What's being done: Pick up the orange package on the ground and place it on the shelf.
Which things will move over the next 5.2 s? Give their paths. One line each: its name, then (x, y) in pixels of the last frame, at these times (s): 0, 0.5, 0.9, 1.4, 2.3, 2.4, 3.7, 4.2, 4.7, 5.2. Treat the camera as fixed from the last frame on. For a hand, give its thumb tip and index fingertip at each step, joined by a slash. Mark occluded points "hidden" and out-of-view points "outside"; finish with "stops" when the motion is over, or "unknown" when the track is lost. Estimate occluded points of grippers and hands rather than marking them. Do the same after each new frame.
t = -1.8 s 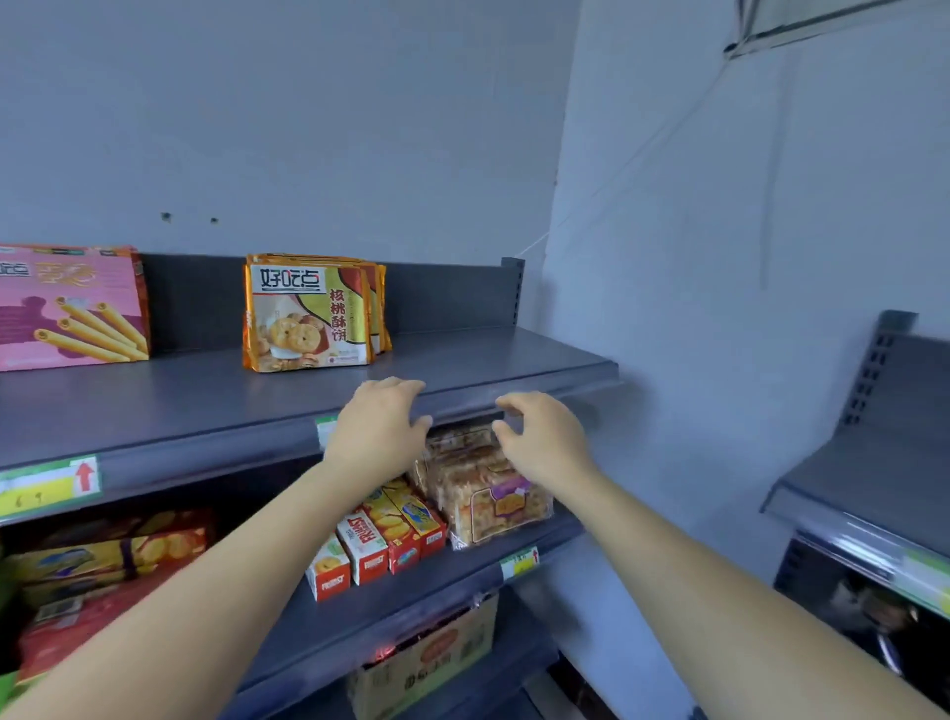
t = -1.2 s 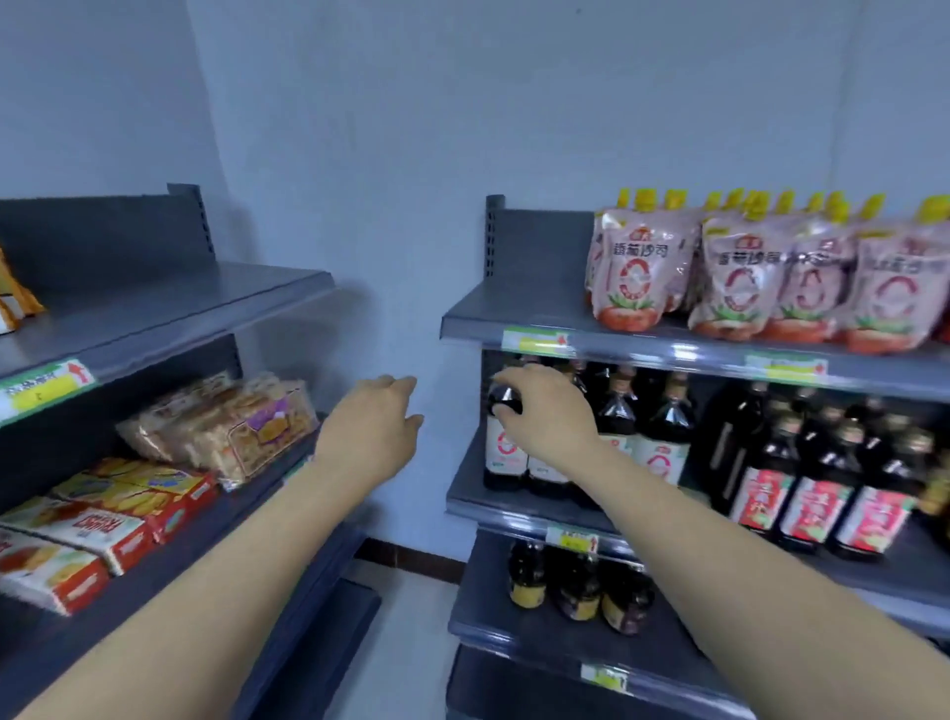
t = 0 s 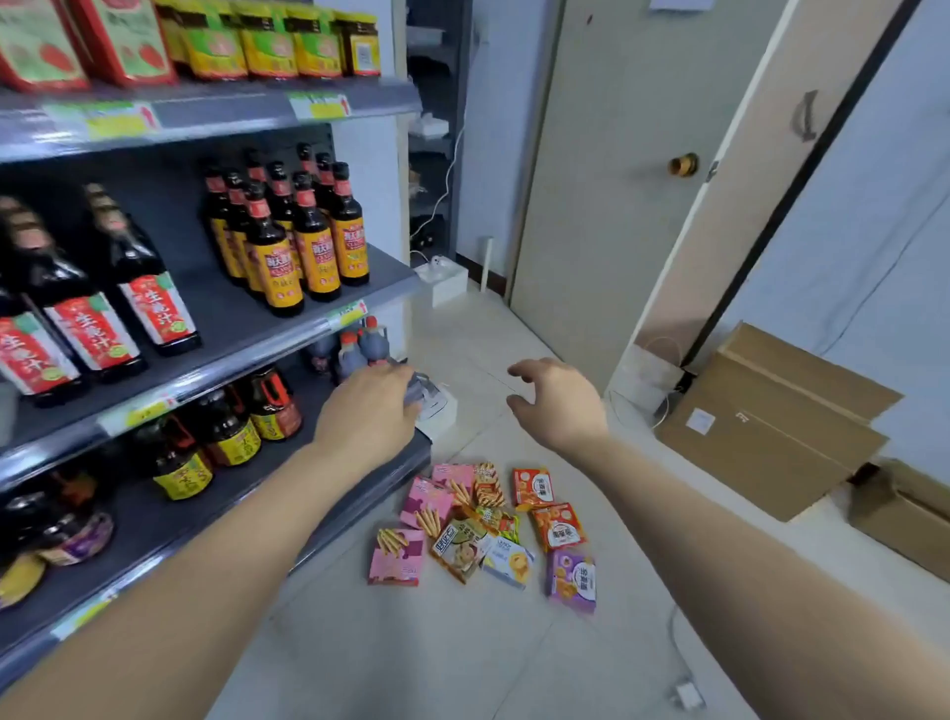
orange ring biscuit package: (558, 526) (558, 526) (558, 526) (558, 526) (559, 500) (562, 489) (519, 340) (432, 327) (158, 403) outside
left hand: (416, 397)/(408, 376) (548, 368)/(540, 358) (583, 393)/(582, 384) (567, 469)/(561, 468) (549, 494)/(550, 489) (549, 481)/(549, 478) (493, 335)/(465, 341) (391, 323)/(379, 326) (76, 453)/(23, 443) unknown
right hand: (512, 392)/(510, 363) (601, 378)/(602, 365) (625, 403)/(622, 397) (605, 478)/(604, 476) (569, 484)/(573, 495) (570, 471)/(575, 482) (530, 318)/(522, 309) (438, 296)/(421, 277) (175, 344)/(135, 309) outside

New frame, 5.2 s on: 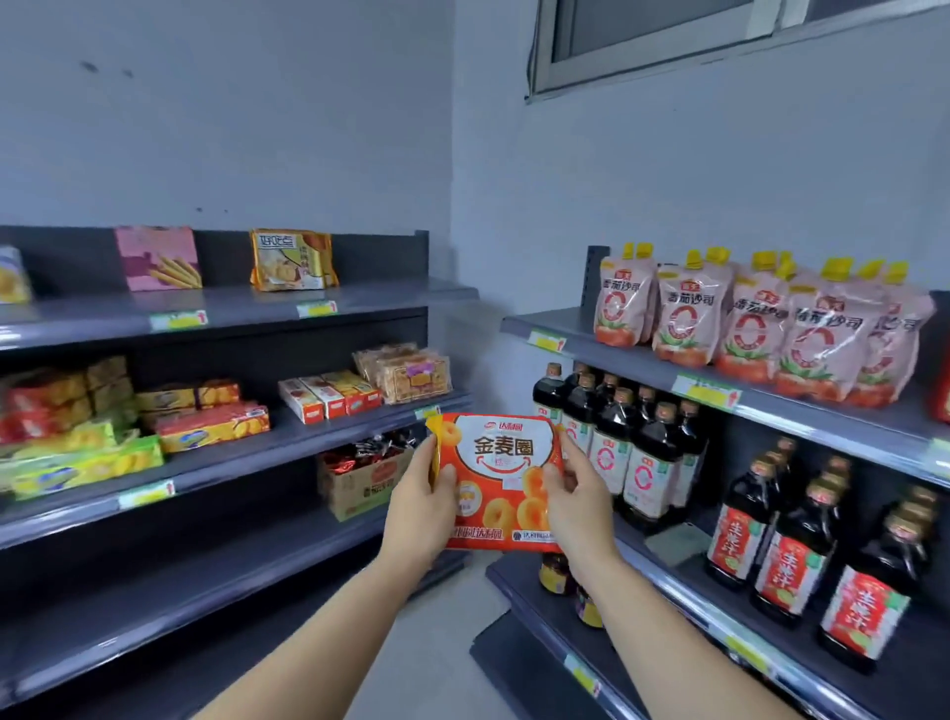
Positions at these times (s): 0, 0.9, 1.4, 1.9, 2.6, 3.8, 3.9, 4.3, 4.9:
orange ring biscuit package: (500, 481) (218, 388) outside outside outside outside outside outside hidden
left hand: (447, 461)/(440, 431) (143, 374)/(111, 337) outside outside outside outside outside outside outside
right hand: (548, 463)/(554, 428) (264, 353)/(270, 323) (9, 322)/(15, 288) outside outside outside outside outside (37, 328)/(54, 315)

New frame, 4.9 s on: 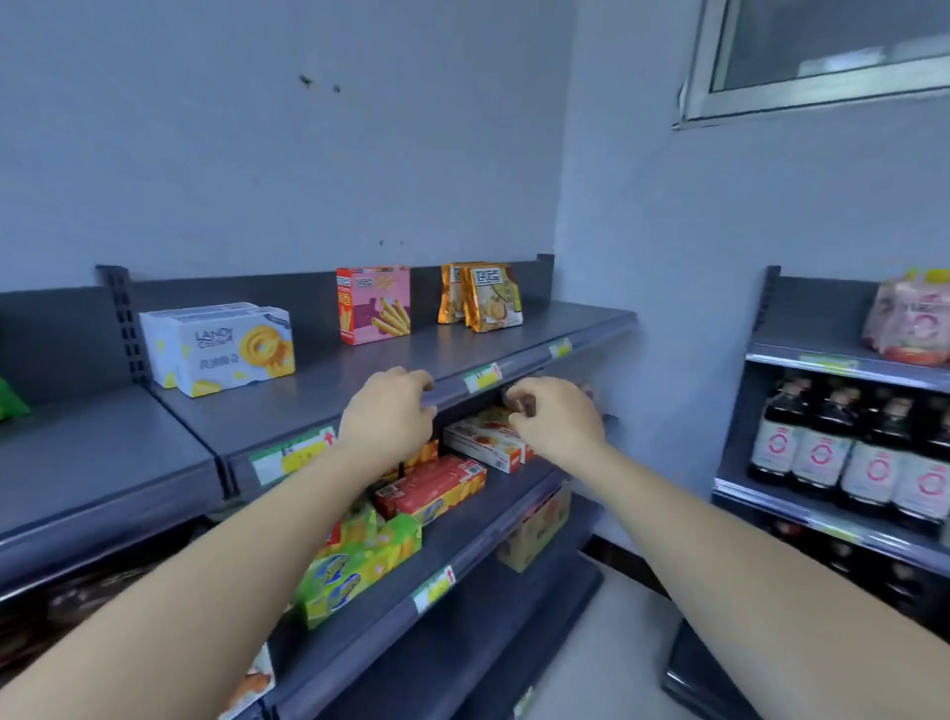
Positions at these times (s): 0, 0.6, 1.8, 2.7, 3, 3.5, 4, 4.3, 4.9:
left hand: (432, 401)/(429, 379) (844, 524)/(831, 494) outside unknown
right hand: (512, 411)/(505, 392) outside unknown

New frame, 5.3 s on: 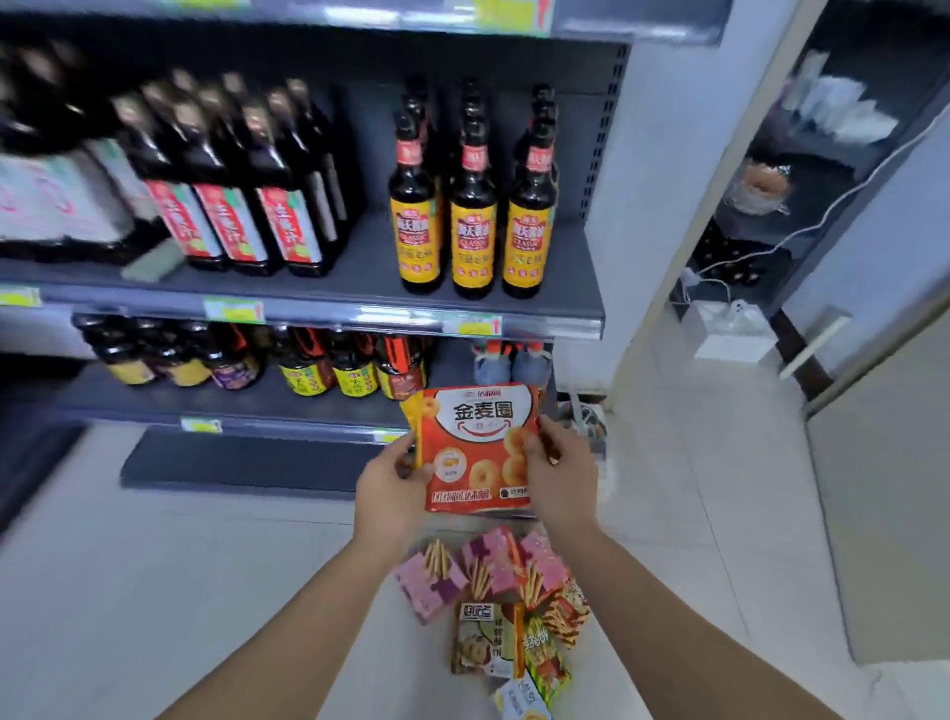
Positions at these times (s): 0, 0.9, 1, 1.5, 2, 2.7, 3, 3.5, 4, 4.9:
orange ring biscuit package: (475, 447) outside outside hidden hidden hidden hidden hidden hidden hidden
left hand: (429, 461)/(433, 439) outside outside unknown
right hand: (530, 430)/(533, 414) outside outside unknown

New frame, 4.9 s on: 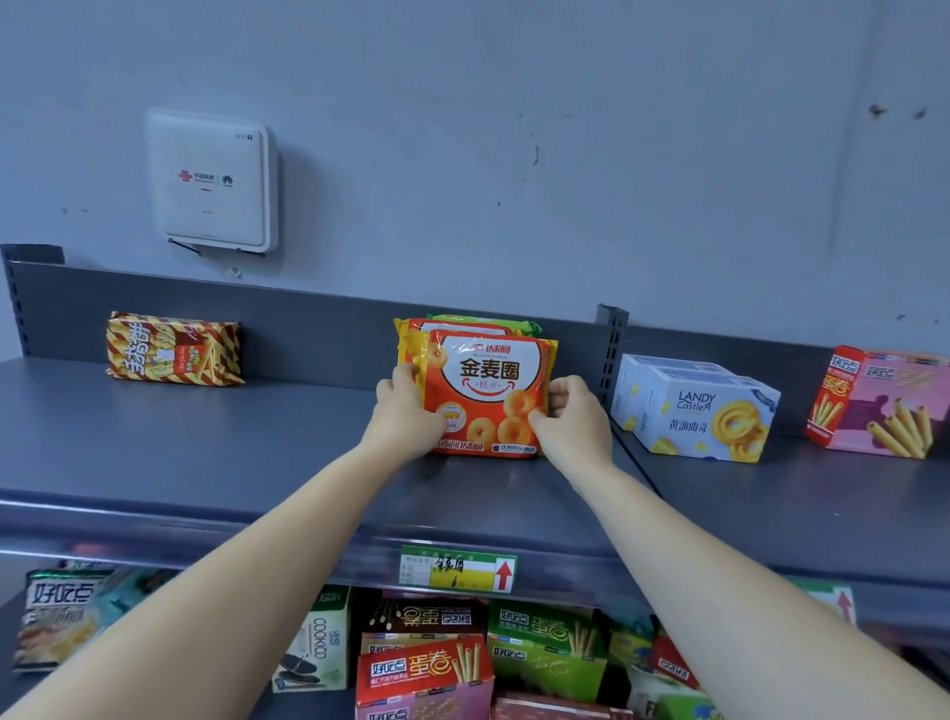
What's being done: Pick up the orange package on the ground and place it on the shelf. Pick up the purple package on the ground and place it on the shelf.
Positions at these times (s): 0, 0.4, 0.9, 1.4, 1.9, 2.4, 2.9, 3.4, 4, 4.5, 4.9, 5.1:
orange ring biscuit package: (482, 392) (493, 400) (551, 442) hidden hidden hidden hidden hidden hidden hidden hidden hidden
left hand: (445, 413)/(413, 367) (496, 414)/(487, 354) outside unknown
right hand: (531, 406)/(544, 389) (615, 440)/(615, 418) outside unknown

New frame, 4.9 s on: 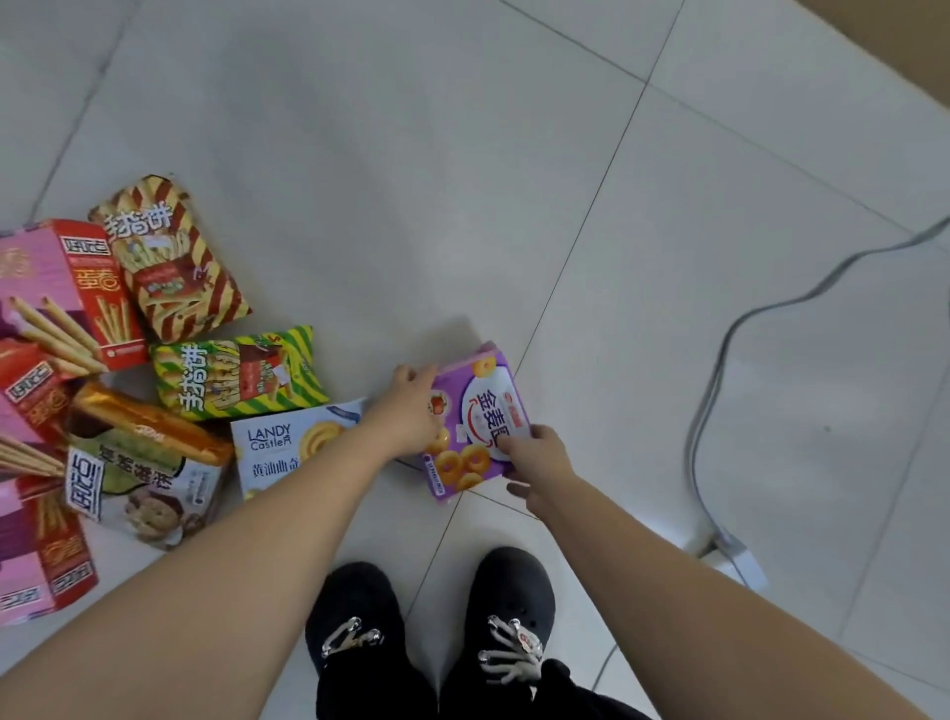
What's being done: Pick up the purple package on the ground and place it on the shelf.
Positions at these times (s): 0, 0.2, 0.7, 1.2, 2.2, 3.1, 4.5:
purple ring biscuit package: (471, 422) (475, 387) (252, 252) hidden hidden hidden hidden
left hand: (440, 415)/(436, 367) (424, 363)/(417, 363) unknown
right hand: (499, 444)/(508, 436) (518, 389)/(535, 360) (302, 21)/outside unknown

